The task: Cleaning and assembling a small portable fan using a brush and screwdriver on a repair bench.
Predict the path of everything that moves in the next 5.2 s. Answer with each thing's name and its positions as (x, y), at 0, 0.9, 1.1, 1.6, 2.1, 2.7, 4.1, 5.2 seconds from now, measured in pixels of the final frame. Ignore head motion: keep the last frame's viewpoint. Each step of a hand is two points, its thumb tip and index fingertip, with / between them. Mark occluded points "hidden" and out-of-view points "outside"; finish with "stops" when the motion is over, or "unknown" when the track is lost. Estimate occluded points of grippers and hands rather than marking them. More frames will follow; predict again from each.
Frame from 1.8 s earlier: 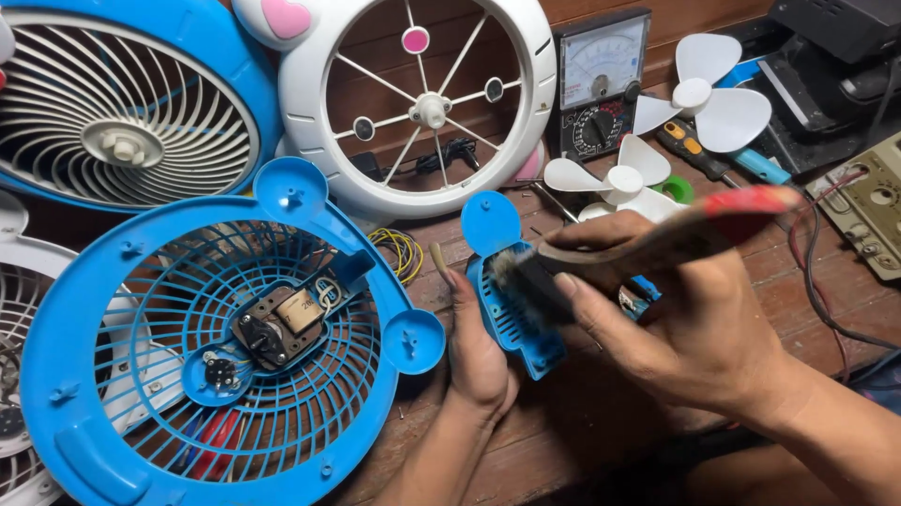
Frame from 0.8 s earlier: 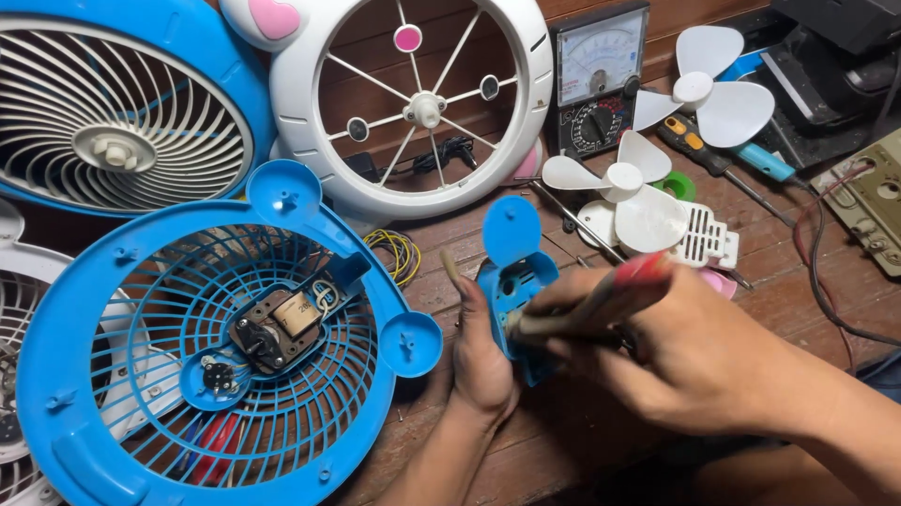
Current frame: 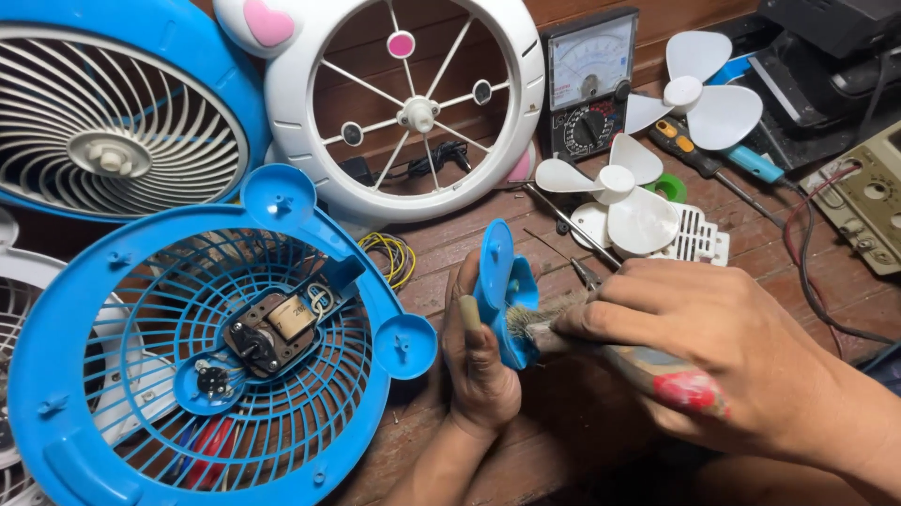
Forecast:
small blue slotted motor cover: (507, 294) (502, 290) (509, 300) (539, 329) (537, 282) (540, 275) (549, 301) (550, 281)
wooden paintbrush with red tip: (612, 354) (690, 283) (648, 352) (684, 310) (805, 171) (780, 168) (705, 279) (795, 266)
left hand: (478, 333)/(481, 254) (473, 338)/(469, 251) (485, 359)/(502, 258) (529, 384)/(517, 283) (567, 307)/(523, 252) (576, 302)/(525, 243) (588, 327)/(529, 273) (610, 333)/(498, 262)
right hand: (613, 361)/(567, 338) (660, 294)/(635, 274) (600, 364)/(580, 339) (635, 314)/(588, 314) (764, 185)/(782, 150) (762, 177)/(791, 143) (611, 272)/(646, 236) (730, 264)/(751, 230)

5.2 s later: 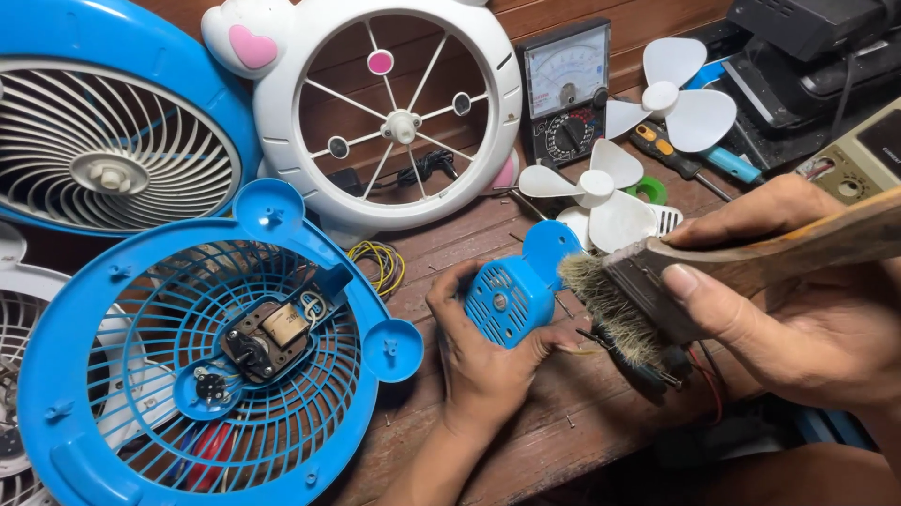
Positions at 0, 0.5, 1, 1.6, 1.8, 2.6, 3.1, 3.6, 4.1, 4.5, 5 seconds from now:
small blue slotted motor cover: (518, 288) (513, 316) (509, 327) (516, 327) (504, 305) (493, 283) (489, 289) (439, 320) (405, 369) (378, 389) (454, 501)
wooden paintbrush with red tip: (732, 267) (654, 258) (666, 307) (672, 317) (690, 364) (737, 232) (660, 333) (761, 261) (690, 267) (584, 483) (658, 356)
left hand: (574, 336)/(470, 271) (489, 288)/(488, 267) (479, 286)/(479, 289) (481, 287)/(487, 286) (457, 278)/(467, 280) (416, 282)/(465, 235) (448, 357)/(464, 244) (320, 373)/(399, 252) (491, 454)/(365, 324) (480, 505)/(351, 352) (476, 428)/(457, 383)
right hand: (675, 267)/(693, 235) (598, 280)/(599, 233) (595, 318)/(607, 288) (612, 321)/(627, 283) (624, 384)/(612, 353) (682, 239)/(685, 207) (569, 329)/(568, 294) (691, 262)/(698, 215) (652, 279)/(663, 236) (528, 472)/(518, 435) (580, 355)/(599, 317)

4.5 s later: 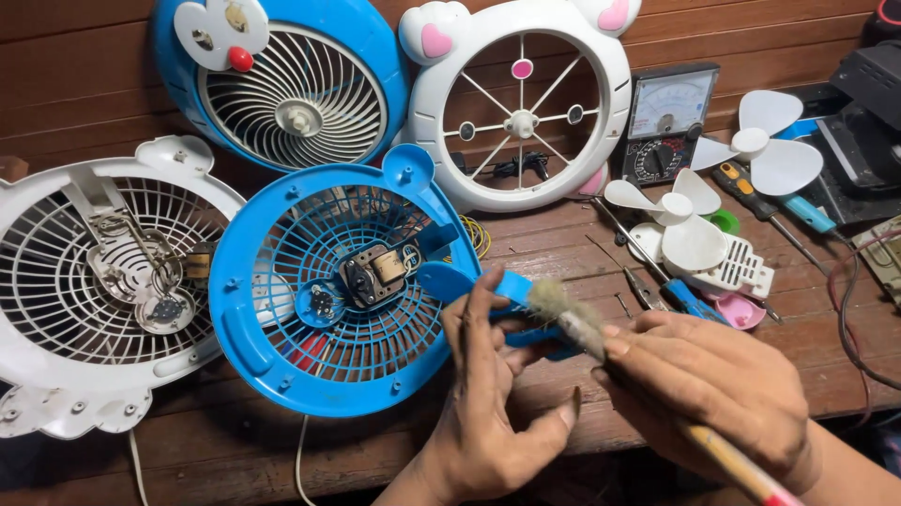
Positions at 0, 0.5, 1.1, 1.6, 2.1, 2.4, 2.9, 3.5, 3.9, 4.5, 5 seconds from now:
small blue slotted motor cover: (510, 304) (536, 411) (525, 409) (543, 387) (538, 337) (536, 338) (541, 332) (538, 316) (488, 293) (499, 296) (562, 309)
wooden paintbrush with red tip: (662, 394) (733, 329) (740, 310) (743, 307) (732, 291) (704, 367) (714, 304) (687, 353) (795, 235) (756, 220) (774, 229)
left hand: (572, 401)/(494, 273) (556, 367)/(560, 319) (553, 492)/(578, 402) (581, 444)/(596, 392) (511, 371)/(539, 300) (548, 362)/(553, 308) (513, 363)/(542, 315) (509, 349)/(536, 302) (402, 302)/(452, 269) (429, 315)/(449, 274) (543, 412)/(545, 340)
right hand: (613, 386)/(616, 351) (658, 323)/(681, 295) (673, 308)/(693, 292) (692, 303)/(718, 274) (741, 303)/(729, 283) (693, 389)/(706, 338) (728, 317)/(739, 291) (678, 340)/(654, 330) (766, 231)/(777, 211) (756, 238)/(788, 202) (583, 316)/(546, 306)

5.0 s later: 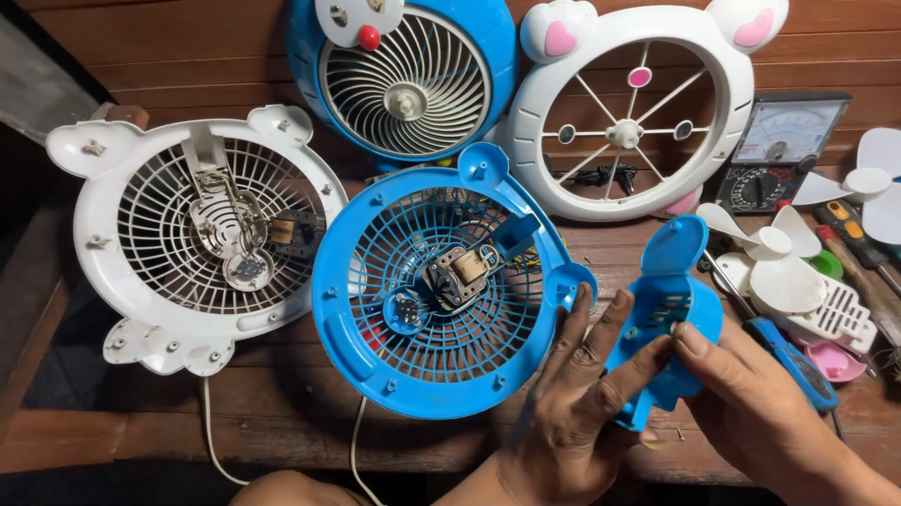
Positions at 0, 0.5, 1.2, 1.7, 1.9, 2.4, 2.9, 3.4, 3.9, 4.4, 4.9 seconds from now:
small blue slotted motor cover: (667, 320) (619, 263) (711, 363) (725, 398) (739, 342) (549, 310) (539, 309) (531, 321) stops
blue rear fan grille with motor: (443, 291) (442, 291) (498, 306) (549, 317) (546, 316) (543, 314) (542, 313) (545, 321) stops
left hand: (646, 421)/(659, 349) (316, 339)/(265, 337) (359, 306)/(357, 275) (431, 295)/(422, 261) (429, 293)/(420, 258) (421, 287)/(421, 261) (418, 282)/(422, 257) (419, 294)/(412, 274) (419, 292)/(414, 273) stops
right hand: (682, 331)/(635, 316) (626, 263)/(605, 270) (729, 407)/(679, 332) (720, 446)/(686, 358) (711, 420)/(736, 289) (550, 360)/(551, 270) (537, 348)/(540, 266) (541, 358)/(537, 272) (536, 356)/(539, 273) (546, 348)/(544, 263) (556, 351)/(545, 265)

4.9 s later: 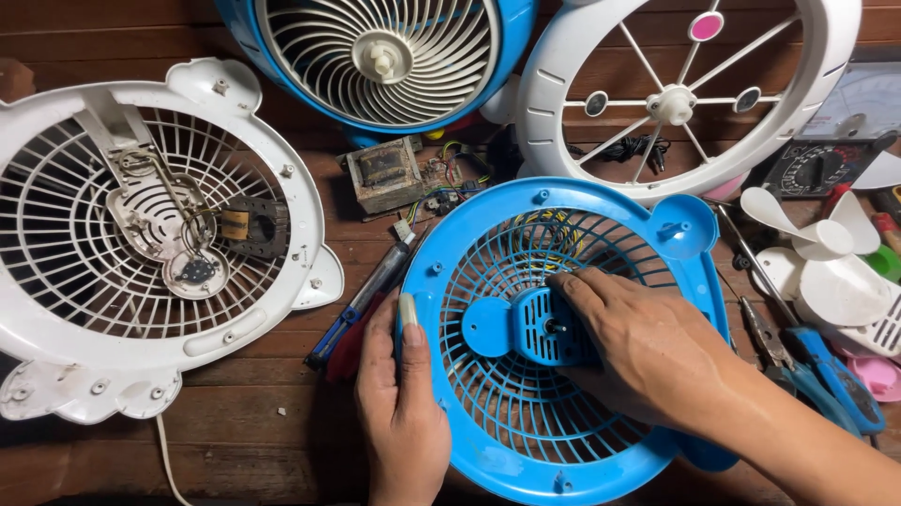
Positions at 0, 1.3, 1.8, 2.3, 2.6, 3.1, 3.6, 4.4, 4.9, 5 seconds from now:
small blue slotted motor cover: (538, 326) (513, 316) (516, 318) (525, 321) (530, 323) (549, 341) stops
blue rear fan grille with motor: (563, 337) (496, 324) (499, 328) (513, 332) (522, 332) (547, 355) stops
left hand: (408, 330)/(403, 289) (428, 324)/(414, 287) (430, 324)/(419, 288) (438, 329)/(424, 295) (414, 330)/(379, 296) outside/(632, 470) outside (644, 478)/outside (535, 404)/(504, 335) (545, 405)/(517, 346)
right hand: (569, 378)/(558, 275) (760, 353)/(776, 339) (690, 338)/(708, 328) (696, 348)/(654, 307) (704, 328)/(702, 320) outside/(647, 479) outside outside (633, 334)/(629, 332) (612, 318)/(603, 313)

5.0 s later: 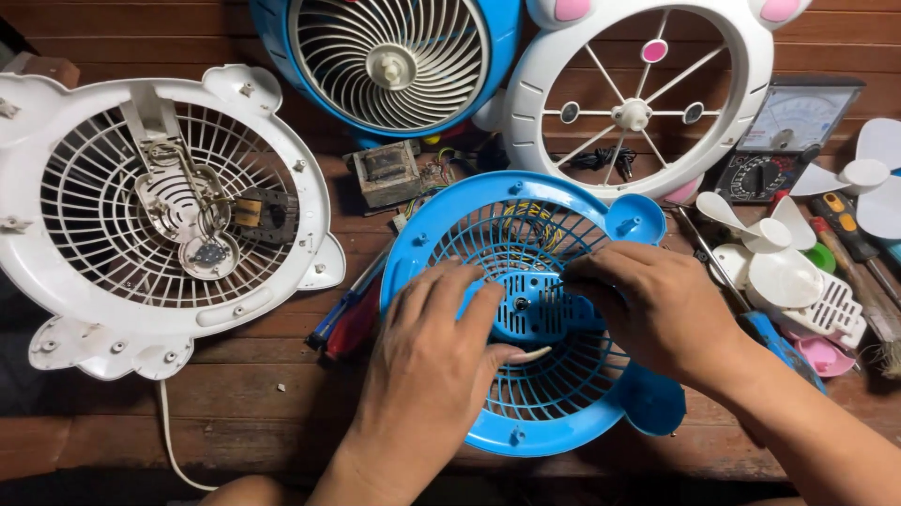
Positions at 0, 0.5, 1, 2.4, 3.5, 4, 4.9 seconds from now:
small blue slotted motor cover: (529, 308) (531, 307) (530, 308) (536, 309) (544, 309) stops
long blue-handled screwdriver: (743, 306) (743, 306) (743, 306) (743, 306) (837, 309) (816, 301) (671, 249)
left hand: (522, 348)/(499, 293) (526, 354)/(502, 325) (532, 362)/(504, 327) (541, 363)/(530, 277) (546, 351)/(530, 272) (525, 356)/(529, 266) (532, 361)/(535, 269)
right hand: (581, 282)/(573, 277) (558, 275)/(546, 280) (562, 277)/(543, 286) (781, 327)/(795, 315) (852, 340)/(845, 347) unknown

